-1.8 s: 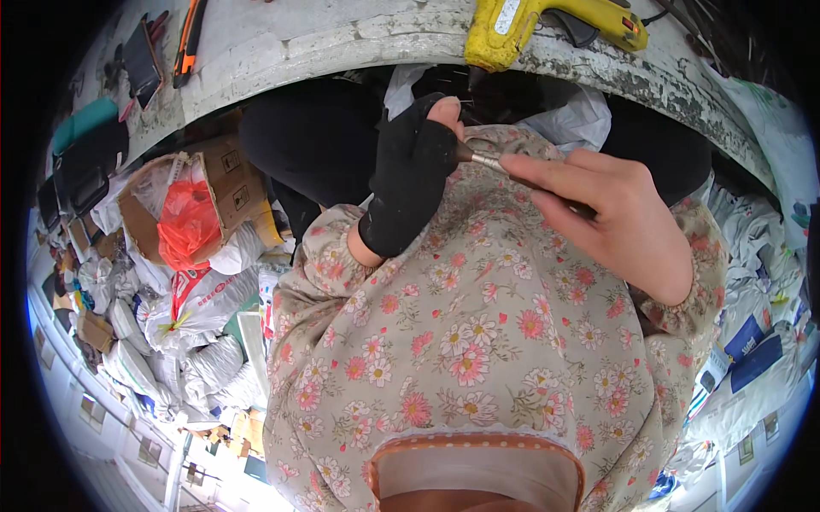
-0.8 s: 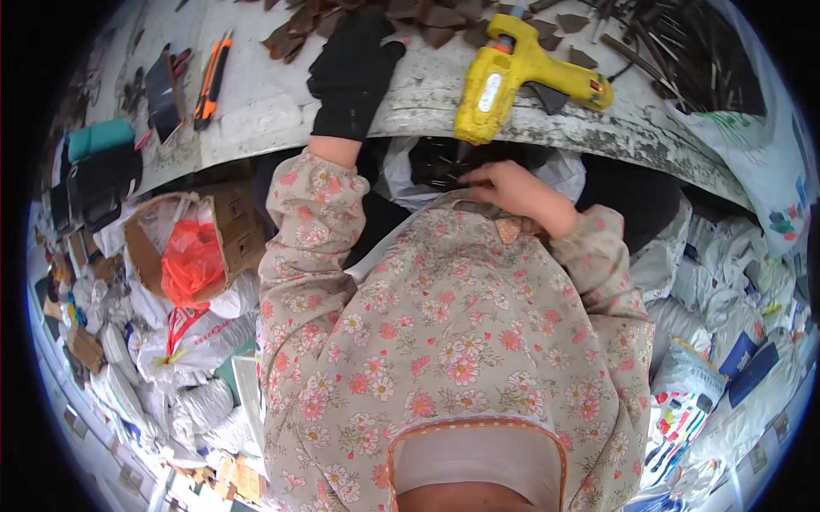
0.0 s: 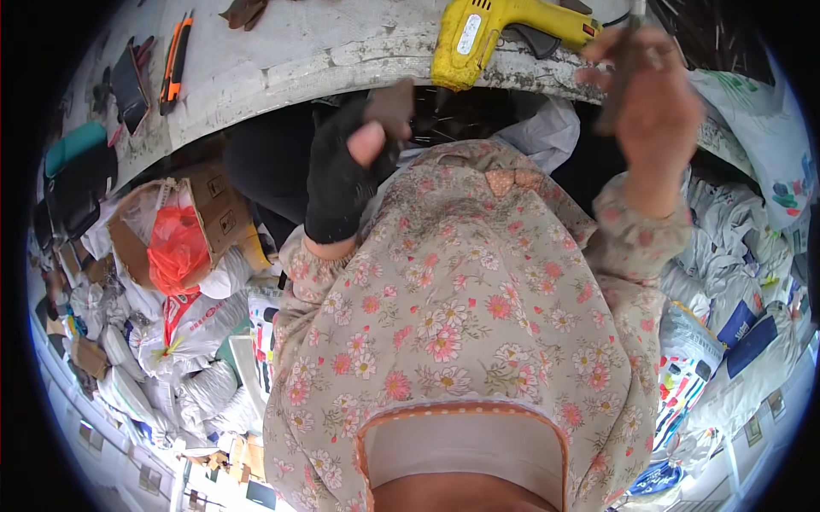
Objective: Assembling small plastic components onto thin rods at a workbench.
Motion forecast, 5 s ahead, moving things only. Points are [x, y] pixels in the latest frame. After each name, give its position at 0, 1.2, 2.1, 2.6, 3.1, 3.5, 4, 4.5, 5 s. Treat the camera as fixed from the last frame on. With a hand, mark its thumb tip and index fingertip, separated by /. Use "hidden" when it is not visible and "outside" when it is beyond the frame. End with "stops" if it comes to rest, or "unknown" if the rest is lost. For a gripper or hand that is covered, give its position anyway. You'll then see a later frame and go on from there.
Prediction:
brown rod with silver tip: [620, 70] [549, 24] [489, 168] [480, 185] [475, 181] hidden hidden hidden hidden
small brown piece: [392, 108] [431, 130] [407, 144] [414, 165] hidden hidden hidden hidden hidden
white plastic bag of rods: [480, 125] [480, 125] [480, 125] [480, 125] [480, 125] [460, 121] [465, 117] [477, 131] [472, 141]
left hand: [378, 134]/[394, 115] [417, 138]/[420, 124] [385, 113]/[406, 136] [386, 127]/[407, 136] [415, 177]/[416, 169] [378, 125]/[361, 110] [387, 101]/[374, 86] [379, 111]/[376, 95] [345, 141]/[337, 124]
right hand: [645, 69]/[624, 33] [535, 57]/outside [511, 187]/[485, 150] [503, 203]/[470, 177] [484, 189]/[468, 167] [453, 102]/[450, 89] [539, 111]/[535, 100] [553, 123]/[553, 107] [573, 136]/[584, 127]

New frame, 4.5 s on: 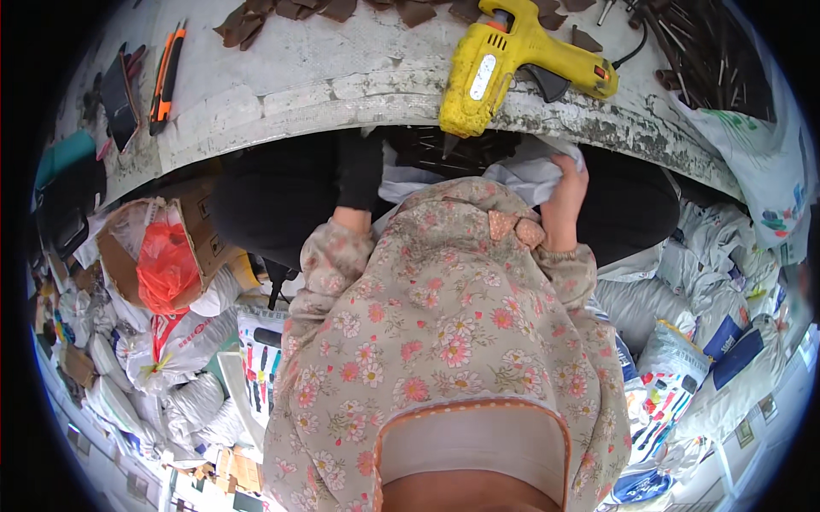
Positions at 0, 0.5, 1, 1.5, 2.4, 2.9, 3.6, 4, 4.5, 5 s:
brown rod with silver tip: hidden hidden hidden hidden [553, 59] [496, 191] [482, 234] [469, 219] hidden hidden
small brown piece: hidden hidden hidden [351, 115] [438, 167] [401, 189] [420, 210] hidden hidden hidden
left hand: [374, 136]/[371, 118] [340, 171]/[332, 152] [366, 3]/outside [356, 132]/[350, 124] [426, 166]/[430, 157] [392, 174]/[405, 170] [406, 170]/[419, 189] [424, 218]/[420, 206] [366, 21]/outside [363, 117]/[353, 88]
right hand: [552, 156]/[553, 138] [570, 167]/[581, 158] [644, 122]/[645, 112] [673, 56]/[673, 42] [552, 97]/[571, 37] [517, 208]/[506, 162] [503, 248]/[475, 223] [476, 226]/[459, 202] [459, 178]/[447, 158] [677, 54]/[684, 42]

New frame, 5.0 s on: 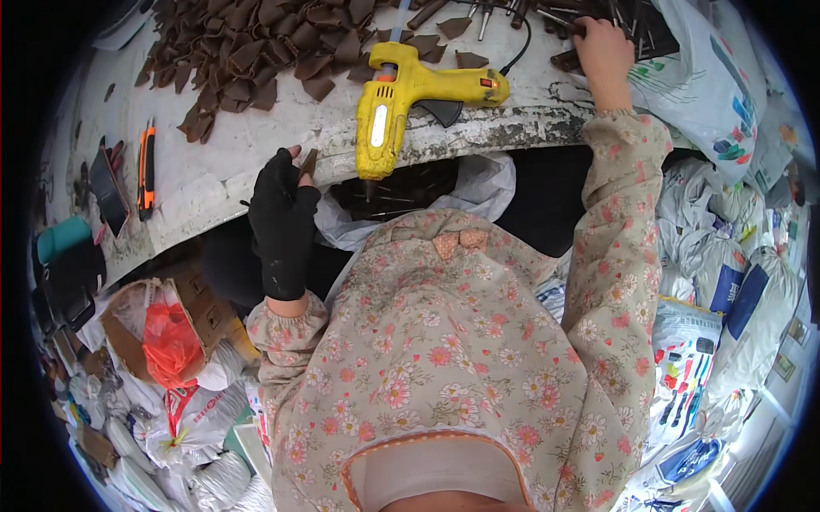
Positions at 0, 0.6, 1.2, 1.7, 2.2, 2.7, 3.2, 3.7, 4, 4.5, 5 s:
brown rod with silver tip: hidden [452, 84] [444, 93] [422, 240] [415, 252] [400, 203] hidden hidden hidden hidden hidden
small brown piece: [307, 164] [380, 210] [373, 214] [352, 228] [368, 243] hidden hidden hidden hidden hidden hidden
brown rod with silver tip: hidden hidden hidden hidden hidden hidden hidden hidden [562, 58] [452, 83] [450, 94]
small brown piece: hidden hidden hidden hidden hidden hidden [276, 103] [333, 183] [372, 215] [380, 204] [364, 212]
left hand: [310, 175]/[298, 153] [369, 215]/[376, 205] [356, 211]/[364, 210] [327, 194]/[345, 219] [346, 210]/[364, 228] [349, 208]/[339, 195] [271, 113]/[265, 96] [325, 198]/[316, 187] [362, 217]/[360, 206] [372, 206]/[373, 198] [346, 204]/[358, 200]
right hand: [580, 34]/[583, 20] [453, 122]/[463, 59] [455, 118]/[449, 72] [452, 251]/[421, 229] [439, 267]/[404, 251] [405, 214]/[393, 200] [477, 144]/[465, 129] [577, 36]/[579, 21] [571, 42]/[547, 26] [453, 115]/[465, 54] [464, 116]/[450, 82]

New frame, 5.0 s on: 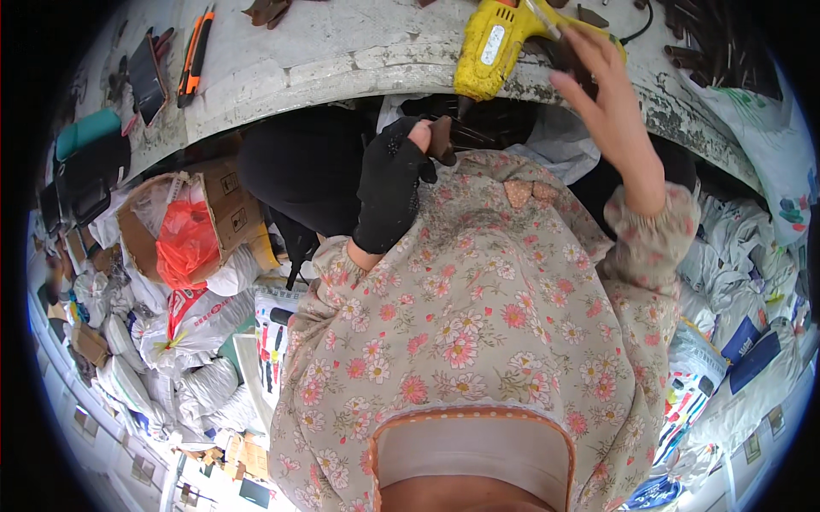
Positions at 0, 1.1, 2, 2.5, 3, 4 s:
brown rod with silver tip: [564, 45] [499, 176] hidden hidden hidden hidden
small brown piece: [441, 138] [436, 164] hidden hidden hidden hidden
brown rod with silver tip: hidden hidden hidden hidden [605, 39] [521, 103]
small brown piece: hidden hidden outside [423, 140] [453, 143] [419, 141]
left hand: [424, 125]/[435, 124] [453, 160]/[447, 153] outside [419, 135]/[424, 130] [443, 142]/[446, 134] [406, 114]/[422, 130]
right hand: [572, 70]/[567, 33] [507, 193]/[486, 165] [682, 58]/[677, 41] [695, 45]/[680, 24] [590, 64]/[583, 27] [540, 116]/[523, 82]

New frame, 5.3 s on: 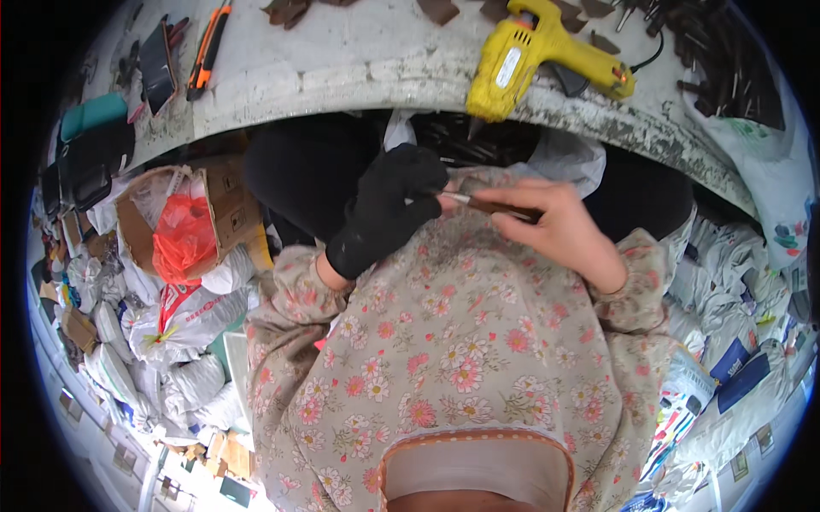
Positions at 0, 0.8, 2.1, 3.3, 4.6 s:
brown rod with silver tip: hidden hidden [574, 58] [510, 208] hidden
small brown piece: hidden [426, 19] [469, 151] [435, 178] hidden
left hand: [447, 191]/[442, 181] [424, 28]/[424, 12] [463, 151]/[470, 147] [412, 133]/[430, 153] outside
right hand: [504, 218]/[484, 192] [666, 90]/[665, 77] [574, 92]/[597, 40] [537, 236]/[511, 200] [498, 179]/[490, 166]

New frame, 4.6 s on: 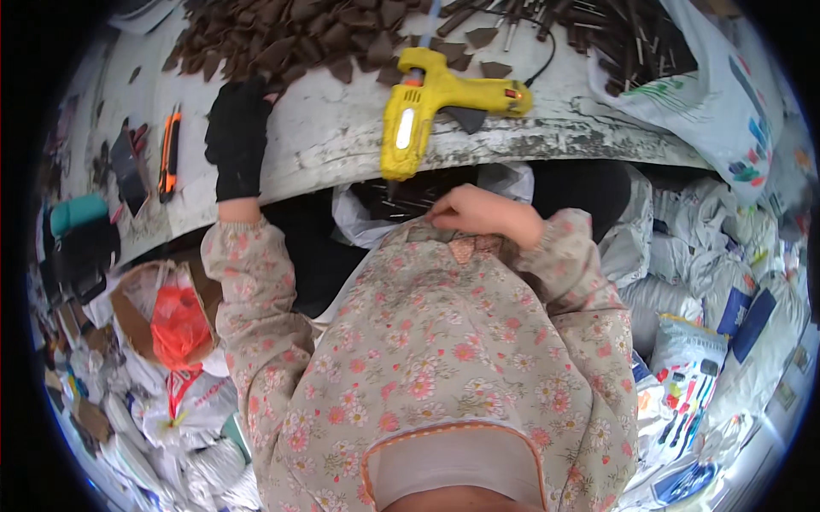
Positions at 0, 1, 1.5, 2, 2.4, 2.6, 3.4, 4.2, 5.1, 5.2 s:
brown rod with silver tip: hidden hidden hidden hidden hidden hidden [482, 92] [442, 230] [440, 248] [435, 247]
small brown piece: [275, 87] [316, 204] [314, 207] [331, 199] [349, 205] [369, 213] [398, 212] [372, 222] hidden hidden
left hand: [271, 96]/[262, 81] [318, 208]/[333, 199] [288, 201]/[326, 199] [320, 202]/[339, 203] [333, 202]/[350, 199] [357, 215]/[367, 208] [388, 215]/[394, 207] [346, 199]/[367, 203] [402, 252]/[393, 243] [395, 251]/[387, 239]
right hand: [439, 224]/[430, 214] [575, 49]/[584, 28] [446, 182]/[436, 168] [408, 207]/[404, 190] [411, 211]/[407, 197] [423, 221]/[418, 206] [473, 133]/[489, 70] [464, 247]/[438, 214] [445, 261]/[424, 241] [438, 254]/[419, 235]

